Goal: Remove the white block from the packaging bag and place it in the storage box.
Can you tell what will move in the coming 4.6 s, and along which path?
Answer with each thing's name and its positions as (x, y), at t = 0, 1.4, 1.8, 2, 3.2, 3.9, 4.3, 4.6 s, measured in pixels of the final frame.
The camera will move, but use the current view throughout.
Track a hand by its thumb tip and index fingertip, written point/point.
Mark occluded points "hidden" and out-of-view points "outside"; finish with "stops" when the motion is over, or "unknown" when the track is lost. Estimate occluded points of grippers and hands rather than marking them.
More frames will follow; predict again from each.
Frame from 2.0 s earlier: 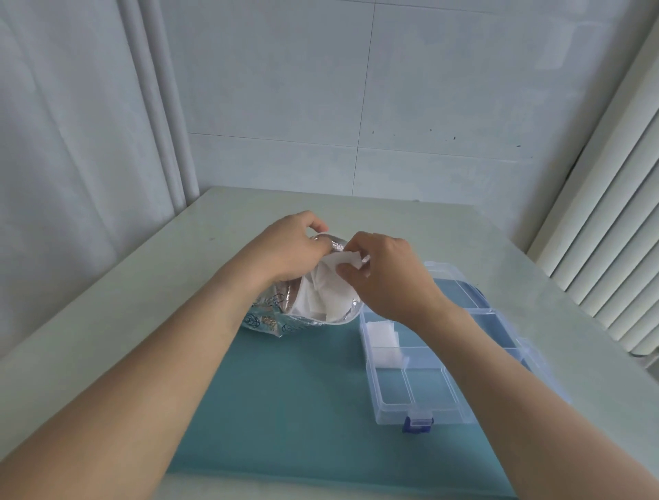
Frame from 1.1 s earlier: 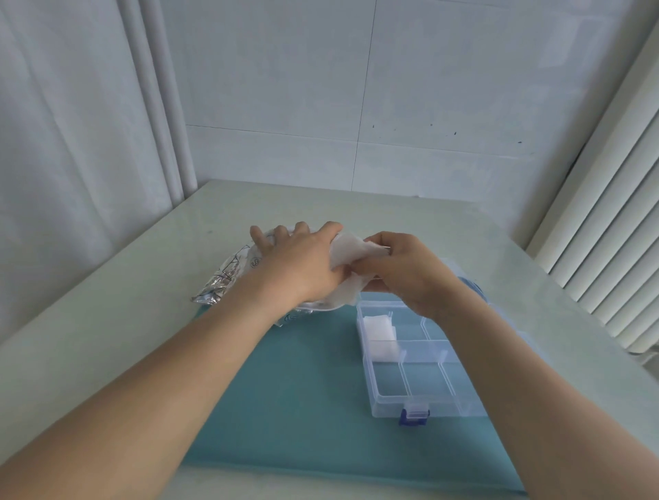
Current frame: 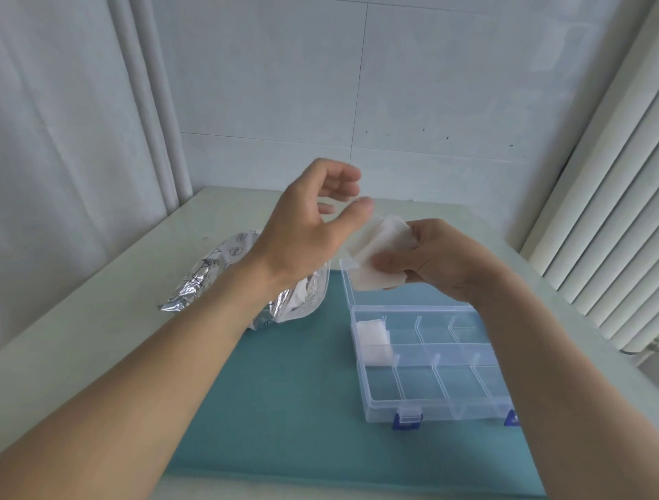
stack of white cotton pads: (379, 253) (337, 226) (357, 227) (358, 227) (360, 238) (360, 231) stops
left hand: (371, 203)/(361, 179) (343, 230)/(346, 229) (361, 217)/(368, 218) (358, 218)/(369, 215) (359, 235)/(367, 230) (360, 227)/(369, 228) (346, 207)/(368, 224) (347, 217)/(367, 229)
right hand: (375, 268)/(370, 258) (393, 256)/(390, 251) (385, 229)/(385, 230) (391, 225)/(389, 227) (388, 243)/(393, 222) (373, 229)/(388, 229) (359, 227)/(379, 225) (361, 228)/(377, 233)

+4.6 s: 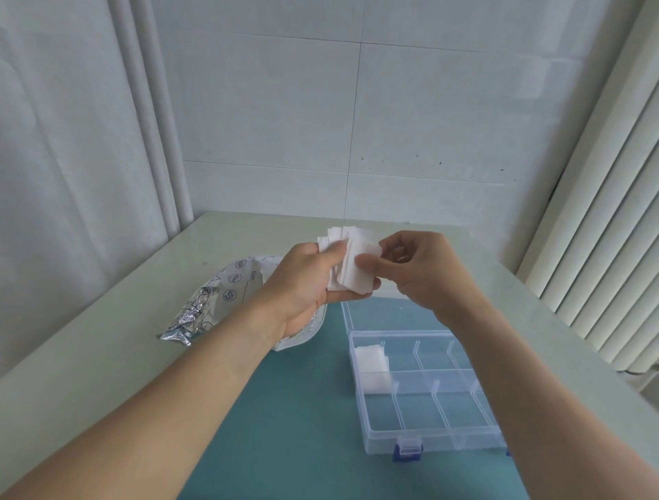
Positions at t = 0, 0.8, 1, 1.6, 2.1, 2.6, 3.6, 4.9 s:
stack of white cotton pads: (351, 259) (363, 268) (368, 266) (362, 271) (389, 240) (356, 269) (356, 272) (356, 280)
left hand: (343, 245)/(363, 256) (358, 248)/(372, 262) (364, 255)/(381, 273) (354, 243)/(390, 276) (352, 262)/(365, 272) (339, 249)/(360, 259) (352, 259)/(369, 267) (387, 289)/(400, 285)
right hand: (357, 256)/(373, 259) (379, 274)/(393, 273) (381, 265)/(392, 261) (370, 264)/(375, 249) (397, 236)/(410, 234) (362, 261)/(369, 260) (353, 263)/(369, 257) (343, 320)/(345, 275)

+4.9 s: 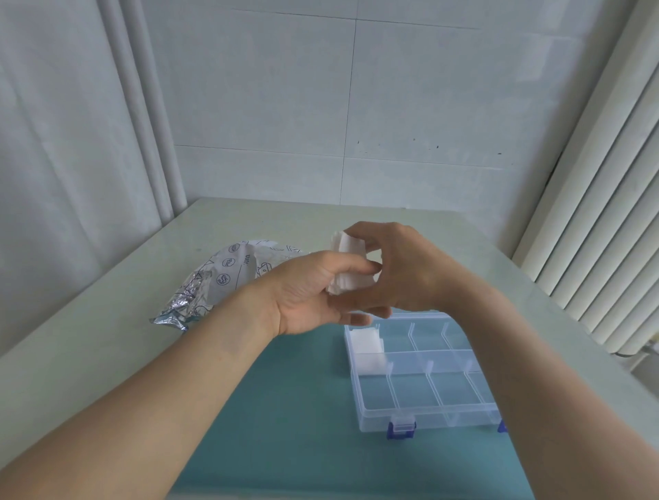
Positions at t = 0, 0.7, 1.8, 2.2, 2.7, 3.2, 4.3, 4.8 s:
silver foil packaging bag: (235, 276) (235, 276) (235, 276) (235, 276) (257, 300) (262, 298) (278, 305) (276, 303)
clear plastic compartment box: (428, 360) (428, 360) (428, 360) (428, 360) (422, 364) (411, 362) stops
stack of white cotton pads: (350, 262) (346, 269) (368, 338) (369, 340) (366, 339) (354, 335) stops
left hand: (382, 270)/(395, 266) (379, 288)/(382, 284) (355, 338)/(354, 310) (357, 339)/(353, 313) (303, 230)/(292, 236) (275, 257)/(269, 253) (301, 255)/(303, 263) (283, 248)/(279, 249)
right hand: (337, 302)/(340, 257) (357, 305)/(342, 229) (362, 341)/(370, 299) (369, 340)/(388, 315) (377, 350)/(361, 324) (346, 289)/(350, 281) (324, 280)/(308, 264) (329, 284)/(316, 278)

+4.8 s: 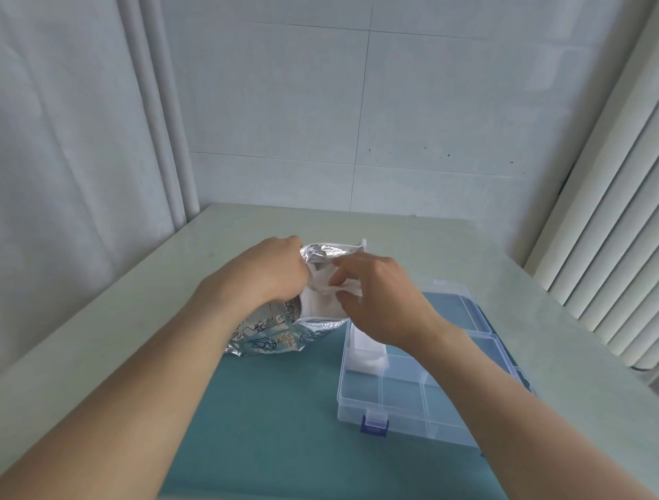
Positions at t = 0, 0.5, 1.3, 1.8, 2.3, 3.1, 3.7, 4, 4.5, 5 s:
silver foil packaging bag: (291, 309) (295, 313) (292, 315) (297, 312) (309, 309) stops
stack of white cotton pads: (332, 289) (339, 298) (343, 292) (388, 253) (382, 228) (359, 204) (361, 220) (360, 222) (362, 226) (367, 231)
left hand: (298, 255)/(293, 255) (305, 261)/(302, 263) (310, 262)/(302, 265) (355, 232)/(350, 236) (358, 235)/(363, 227) (350, 212)/(352, 214) (359, 226)/(368, 225) (350, 221)/(359, 225) (353, 225)/(364, 230) (349, 226)/(372, 236)
right hand: (343, 291)/(330, 285) (325, 309)/(327, 298) (345, 293)/(343, 295) (370, 267)/(376, 251) (387, 230)/(397, 220) (386, 212)/(382, 216) (372, 227)/(380, 232) (381, 218)/(382, 216) (378, 228)/(391, 229) (375, 234)/(385, 224)

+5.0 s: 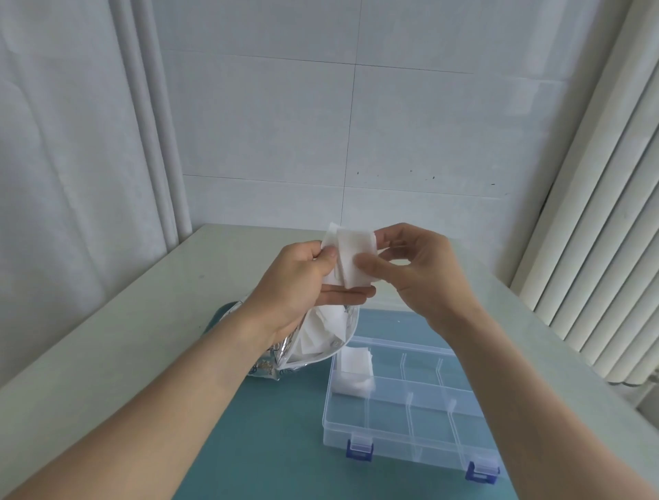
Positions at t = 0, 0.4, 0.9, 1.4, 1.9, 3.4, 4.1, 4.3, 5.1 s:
clear plastic compartment box: (410, 391) (410, 391) (410, 391) (410, 391) (410, 391) (410, 391) (409, 392) (403, 398) (427, 388)
stack of white cotton pads: (350, 256) (369, 262) (350, 271) (365, 259) (376, 286) (356, 270) (370, 298) (369, 349) (376, 356)
left hand: (333, 250)/(356, 260) (333, 255)/(350, 271) (335, 258)/(356, 270) (334, 254)/(351, 269) (365, 274)/(369, 299) (393, 299)/(408, 314) (368, 386)/(343, 397) (339, 394)/(315, 406) (381, 402)/(358, 403)
right hand: (358, 258)/(367, 248) (392, 259)/(391, 252) (353, 273)/(348, 258) (363, 267)/(375, 243) (362, 280)/(362, 283) (345, 315)/(345, 257) (375, 309)/(374, 310) (374, 355)/(376, 358) (380, 358)/(382, 360)

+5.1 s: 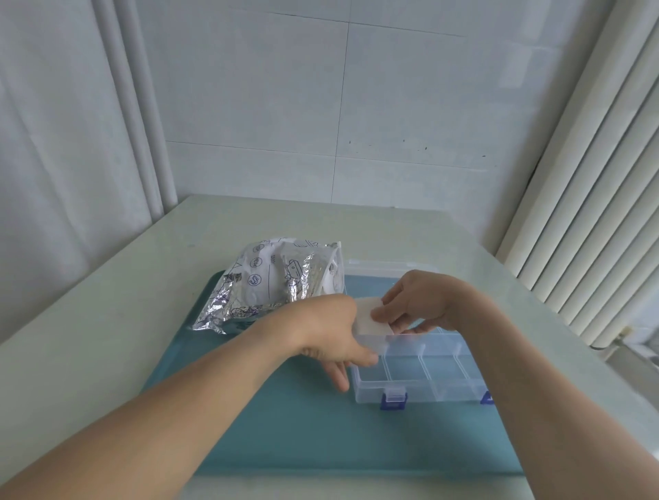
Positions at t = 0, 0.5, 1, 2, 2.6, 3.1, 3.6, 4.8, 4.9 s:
silver foil packaging bag: (276, 280) (276, 280) (276, 280) (276, 280) (276, 280) (284, 302) (272, 287) (265, 293) (266, 294)
stack of white cotton pads: (371, 318) (374, 320) (381, 333) (382, 320) (369, 320) (366, 323) stops
stack of white cotton pads: hidden hidden hidden hidden hidden hidden hidden (322, 245) (339, 247)
left hand: (378, 357)/(355, 359) (376, 355)/(352, 365) (375, 352)/(354, 349) (378, 352)/(377, 322) (351, 296)/(331, 308) (333, 250)/(303, 231) (316, 264)/(293, 241) (289, 233)/(282, 236) (293, 232)/(281, 233)
right hand: (374, 319)/(376, 322) (373, 323)/(378, 325) (371, 323)/(384, 326) (399, 312)/(391, 305) (380, 316)/(387, 306) (354, 326)/(351, 308) (350, 317)/(345, 305) (328, 248)/(346, 255) (339, 249)/(355, 258)

